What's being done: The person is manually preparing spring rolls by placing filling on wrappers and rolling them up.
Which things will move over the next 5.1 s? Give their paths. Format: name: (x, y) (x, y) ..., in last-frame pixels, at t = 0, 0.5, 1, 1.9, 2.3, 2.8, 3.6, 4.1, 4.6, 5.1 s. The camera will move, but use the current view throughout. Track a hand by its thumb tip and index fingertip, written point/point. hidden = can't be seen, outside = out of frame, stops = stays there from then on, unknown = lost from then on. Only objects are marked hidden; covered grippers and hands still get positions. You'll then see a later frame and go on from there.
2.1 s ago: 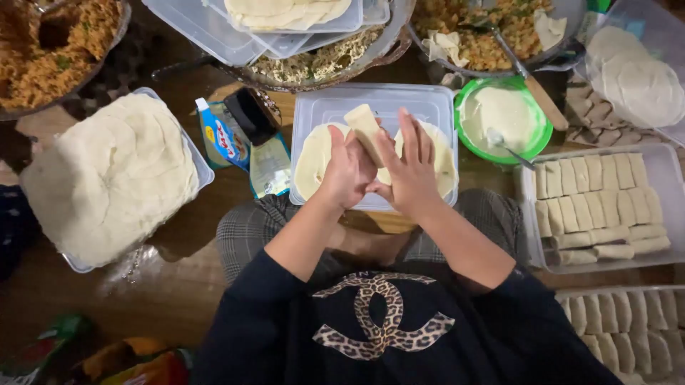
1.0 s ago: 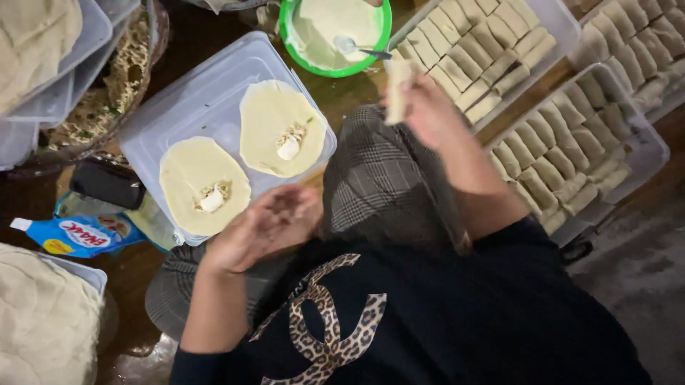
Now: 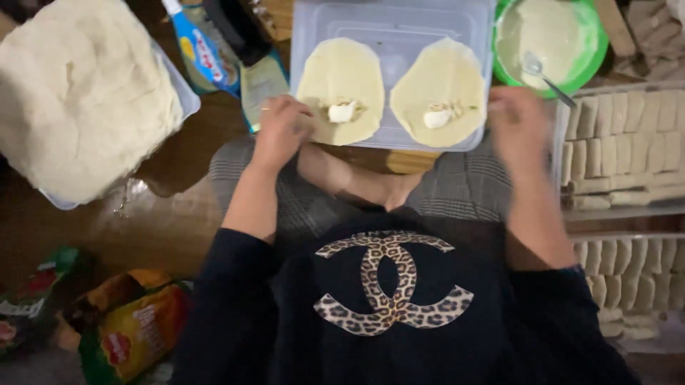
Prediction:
filled spring roll wrapper: (340, 92) (345, 85) (348, 77) (348, 79) (351, 77) (347, 80) (349, 73) (351, 58) (347, 54) (354, 36)
left hand: (312, 130)/(312, 114) (317, 122)/(317, 121) (316, 98)/(315, 98) (316, 111)/(319, 105) (337, 128)/(333, 102) (334, 130)/(329, 100) (339, 82)/(329, 69) (333, 61)/(329, 45) (331, 76)/(326, 63) (339, 49)/(339, 33)
right hand: (494, 104)/(494, 95) (364, 124)/(364, 118) (331, 118)/(326, 99) (383, 115)/(382, 99) (366, 104)/(366, 100) (348, 115)/(346, 107) (355, 83)/(356, 79) (365, 60)/(360, 48) (360, 76)/(357, 58) (368, 44)/(363, 32)

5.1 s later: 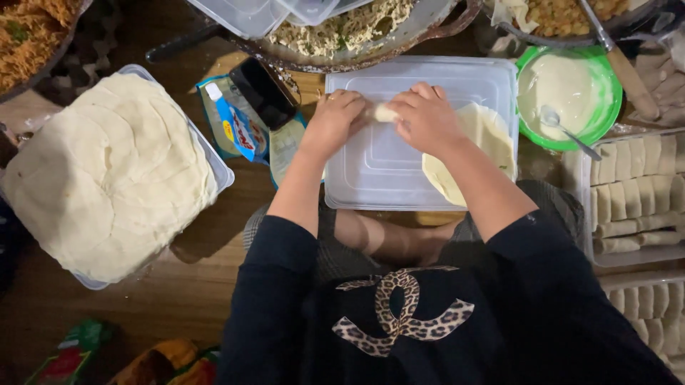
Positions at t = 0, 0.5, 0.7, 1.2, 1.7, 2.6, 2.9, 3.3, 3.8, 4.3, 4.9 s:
filled spring roll wrapper: (382, 112) (406, 160) (437, 178) (611, 221) (626, 212) (613, 215) stops
filled spring roll wrapper: (474, 152) (474, 152) (474, 152) (474, 152) (474, 152) (464, 165) (464, 161) (468, 156) (466, 156) (479, 159) (468, 156)
left hand: (367, 124)/(366, 109) (373, 138)/(417, 130) (370, 159)/(444, 149) (542, 266)/(531, 248) (401, 219)/(416, 195) (444, 218)/(440, 205) (446, 204)/(444, 198) (439, 183)/(431, 179) (424, 196)/(427, 190) (472, 204)/(474, 198) (460, 204)/(461, 180)
right hand: (397, 121)/(392, 110) (410, 139)/(408, 124) (428, 252)/(436, 172) (640, 214)/(616, 194) (617, 211)/(634, 202) (515, 215)/(513, 210) (504, 203)/(506, 201) (478, 194)/(473, 193) (468, 202)/(460, 185) (516, 188)/(517, 186) (485, 201)/(486, 192)

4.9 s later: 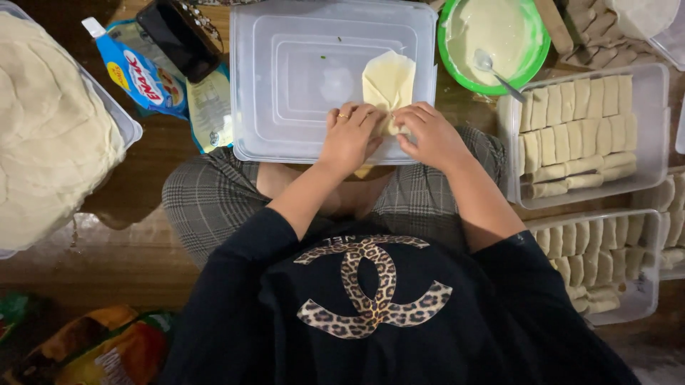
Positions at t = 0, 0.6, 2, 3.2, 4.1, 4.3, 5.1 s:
filled spring roll wrapper: (389, 92) (390, 92) (392, 83) (398, 58) (374, 96) (361, 103) (566, 110)
left hand: (380, 142)/(379, 116) (379, 134)/(379, 108) (382, 98)/(378, 82) (370, 54)/(366, 49) (328, 69)/(389, 69) (302, 88)/(375, 75) (385, 164)/(401, 165)
right hand: (398, 135)/(397, 124) (396, 127)/(396, 113) (405, 96)/(405, 96) (424, 50)/(419, 49) (379, 134)/(403, 58) (356, 160)/(385, 80) (568, 110)/(575, 120)

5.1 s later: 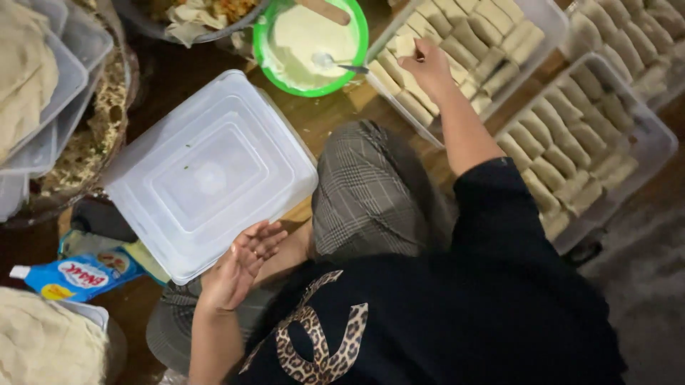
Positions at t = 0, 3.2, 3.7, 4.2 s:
left hand: (235, 242)/(266, 223) outside outside outside

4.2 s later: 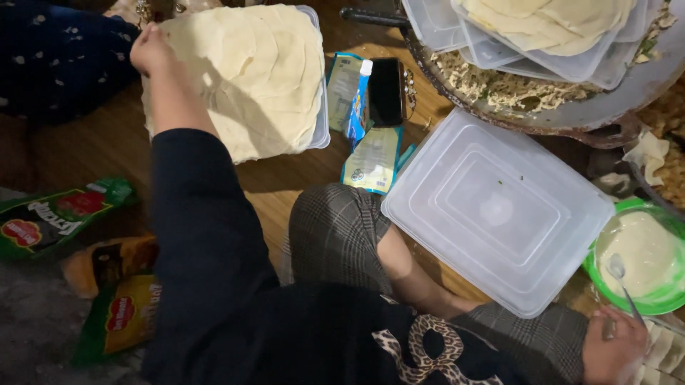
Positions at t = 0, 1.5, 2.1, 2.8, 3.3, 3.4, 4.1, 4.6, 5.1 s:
thin round wrapper: hidden (496, 229) (474, 247) (476, 247) (480, 244) (484, 246) (592, 335) (548, 321) (540, 264)
thin round wrapper: hidden (501, 238) (479, 234) (477, 233) (473, 227) (475, 226) (467, 234) stops
left hand: (150, 44)/(154, 30) (501, 228)/(502, 208) (493, 277)/(485, 269) (481, 266)/(481, 269) (474, 242)/(474, 243) (475, 244)/(473, 237) (541, 304)/(565, 261) (575, 349)/(563, 345) (587, 280)/(582, 283)
right hand: (603, 314)/(602, 310) (545, 294)/(539, 289) (506, 276)/(493, 283) (507, 270)/(496, 266) (533, 261)/(524, 258) (544, 263)/(533, 259) (641, 351)/(635, 373) (607, 384)/(598, 375) (623, 321)/(611, 316)

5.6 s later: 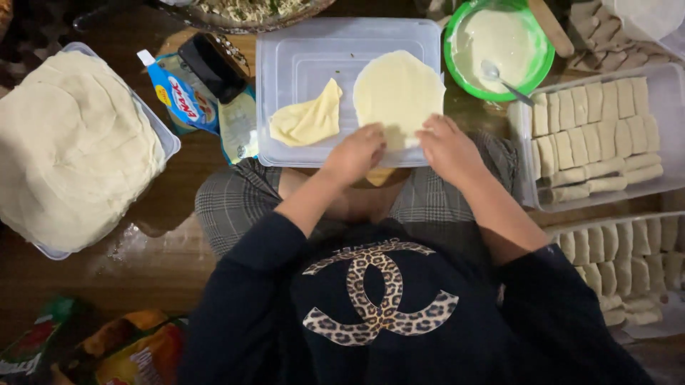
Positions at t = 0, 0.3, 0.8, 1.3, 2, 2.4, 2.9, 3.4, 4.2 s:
thin round wrapper: (308, 118) (308, 118) (289, 112) (298, 132) (305, 155) (309, 143) (299, 97) (300, 98) (295, 93)
left hand: (381, 152)/(381, 144) (328, 144)/(330, 139) (272, 138)/(272, 125) (295, 118)/(280, 116) (300, 143)/(294, 153) (288, 112)/(286, 112) (302, 130)/(301, 135) (286, 138)/(279, 126) (255, 71)/(252, 74)
right hand: (424, 142)/(420, 136) (407, 135)/(405, 129) (301, 133)/(302, 129) (333, 111)/(332, 98) (346, 117)/(345, 121) (342, 101)/(343, 103) (339, 110)/(343, 107) (344, 89)/(343, 93) (258, 30)/(254, 38)

